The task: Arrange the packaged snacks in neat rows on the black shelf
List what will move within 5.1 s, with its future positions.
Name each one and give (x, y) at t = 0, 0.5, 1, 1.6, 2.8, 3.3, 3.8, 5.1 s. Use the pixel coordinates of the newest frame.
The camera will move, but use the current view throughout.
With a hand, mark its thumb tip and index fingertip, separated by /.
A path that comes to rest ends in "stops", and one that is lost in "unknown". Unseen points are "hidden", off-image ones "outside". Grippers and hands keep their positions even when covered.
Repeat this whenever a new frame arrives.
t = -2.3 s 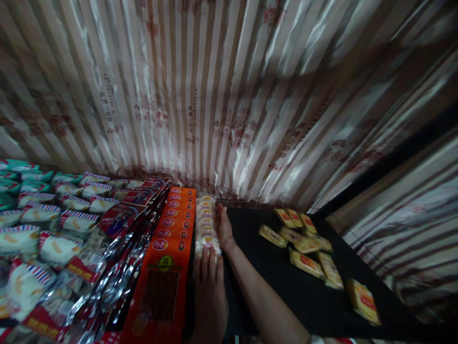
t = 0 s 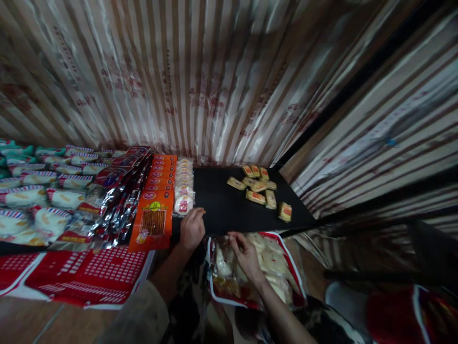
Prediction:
round white rice cracker packet with red label: hidden hidden hidden hidden hidden hidden (245, 257) (188, 213)
left hand: (201, 219)/(209, 215) (230, 293)/(234, 280) (230, 315)/(233, 299) (224, 335)/(226, 307) unknown
right hand: (231, 237)/(228, 234) (239, 282)/(239, 264) (245, 286)/(237, 269) (245, 289)/(240, 288) unknown

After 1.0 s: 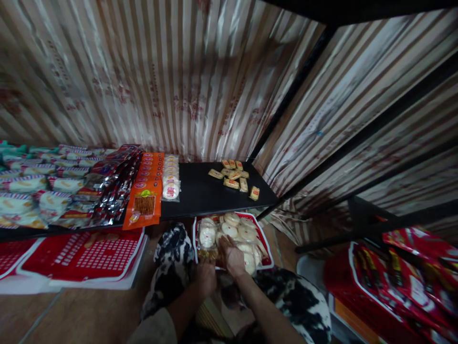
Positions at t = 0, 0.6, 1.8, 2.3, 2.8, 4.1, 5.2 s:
round white rice cracker packet with red label: hidden hidden hidden hidden (220, 219) (175, 194) (173, 195)
left hand: (212, 271)/(215, 262) (207, 286)/(209, 269) unknown
right hand: (224, 251)/(218, 240) (223, 250)/(220, 252) unknown

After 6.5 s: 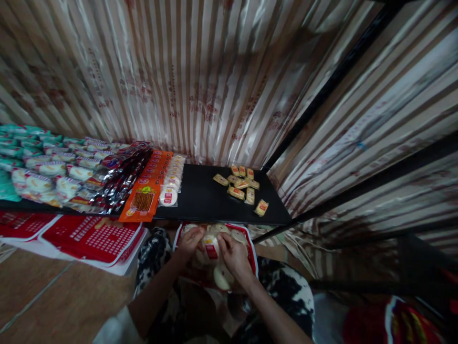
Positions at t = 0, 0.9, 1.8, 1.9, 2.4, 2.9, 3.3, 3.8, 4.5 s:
round white rice cracker packet with red label: (210, 247) (174, 213) (170, 202) stops
round white rice cracker packet with red label: hidden hidden hidden hidden hidden hidden hidden (220, 246) (210, 183)
left hand: (202, 233)/(206, 234) (167, 213)/(166, 203) (167, 208)/(170, 200) (168, 208)/(170, 200) (171, 207)/(175, 202) (190, 232)/(196, 230) (203, 262)/(212, 262) (205, 253)/(203, 239) (202, 188)/(199, 182)
right hand: (219, 237)/(215, 240) (177, 208)/(179, 212) (176, 199)/(177, 198) (176, 198)/(177, 198) (186, 203)/(187, 201) (226, 241)/(226, 232) (226, 242)/(221, 241) unknown

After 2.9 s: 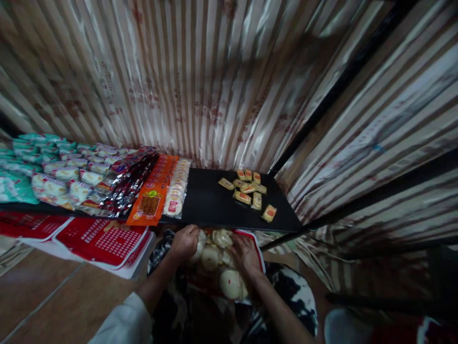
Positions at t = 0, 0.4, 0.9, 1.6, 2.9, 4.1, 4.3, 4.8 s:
round white rice cracker packet with red label: hidden hidden (223, 247) (214, 188) (198, 169) stops
round white rice cracker packet with red label: hidden hidden hidden hidden hidden (225, 243) (226, 241) (216, 214)
left hand: (196, 236)/(202, 234) (209, 268)/(218, 268) (210, 259)/(209, 244) (207, 192)/(204, 186) (202, 172)/(204, 169) unknown
right hand: (233, 247)/(232, 237) (232, 248)/(227, 247) unknown

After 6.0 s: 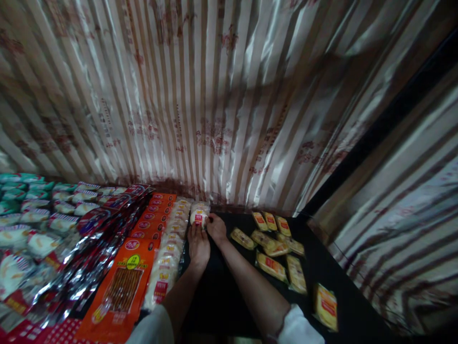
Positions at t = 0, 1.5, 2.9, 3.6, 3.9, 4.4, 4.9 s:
round white rice cracker packet with red label: hidden hidden outside (208, 257) (198, 233) (197, 226) (196, 228)
left hand: (202, 232)/(203, 224) outside outside (201, 275)/(204, 258) (205, 250)/(201, 239) (202, 240)/(200, 232) (204, 253)/(207, 247)
right hand: (208, 219)/(205, 217) outside outside/(257, 342) (214, 259)/(214, 257) (205, 236)/(206, 235) (204, 231)/(206, 228) (214, 240)/(215, 234)

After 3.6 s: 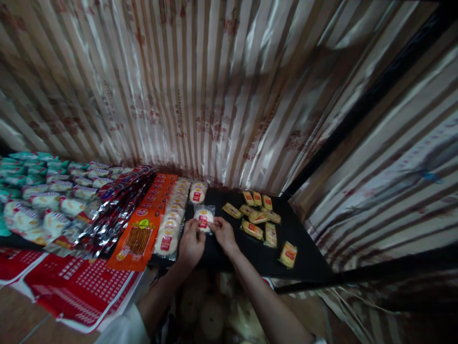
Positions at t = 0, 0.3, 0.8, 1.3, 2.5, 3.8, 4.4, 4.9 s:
round white rice cracker packet with red label: (204, 220) (197, 204) (196, 200) (195, 202) (195, 202) (195, 202) hidden hidden
round white rice cracker packet with red label: hidden hidden hidden hidden hidden (206, 234) (195, 210) (195, 209)
left hand: (198, 230)/(201, 220) (202, 216)/(199, 209) (200, 210)/(198, 205) (201, 218)/(204, 215) (227, 335)/(234, 322) (201, 254)/(192, 242) (198, 220)/(196, 212) (198, 221)/(200, 213)
right hand: (208, 222)/(209, 222) (203, 208)/(203, 207) (202, 205)/(203, 202) (210, 209)/(211, 206) outside/(241, 326) (209, 235)/(211, 238) (200, 210)/(201, 208) (201, 210)/(203, 206)

